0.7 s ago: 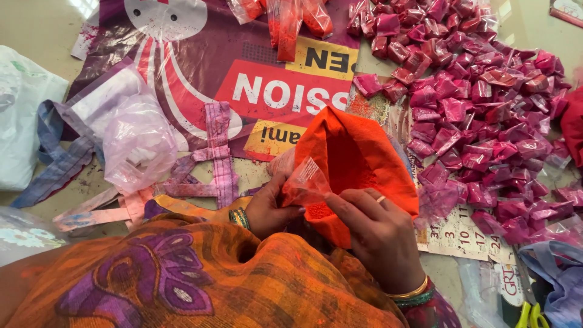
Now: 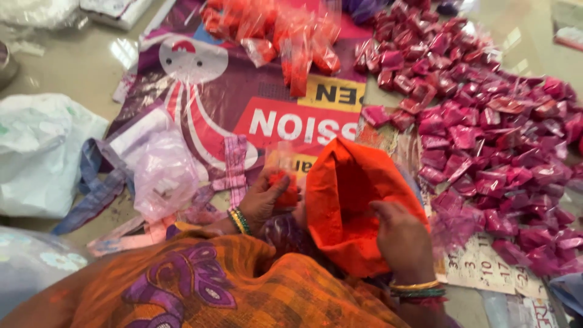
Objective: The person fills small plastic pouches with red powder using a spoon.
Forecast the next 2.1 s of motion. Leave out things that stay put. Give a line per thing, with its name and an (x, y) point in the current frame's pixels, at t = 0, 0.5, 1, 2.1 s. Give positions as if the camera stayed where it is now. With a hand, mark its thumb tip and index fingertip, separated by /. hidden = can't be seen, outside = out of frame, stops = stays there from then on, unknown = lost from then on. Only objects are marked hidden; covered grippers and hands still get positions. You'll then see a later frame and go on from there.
small clear pouch of red powder: (284, 185) (242, 138) (268, 43) (280, 50)
small metal spoon: (366, 214) (384, 206) (379, 211) (393, 203)
left hand: (285, 178)/(286, 176) (239, 132)/(241, 132) (272, 59)/(258, 35) (198, 177)/(185, 157)
right hand: (380, 215)/(374, 203) (398, 208)/(396, 195) (398, 218)/(395, 207) (403, 202)/(405, 193)

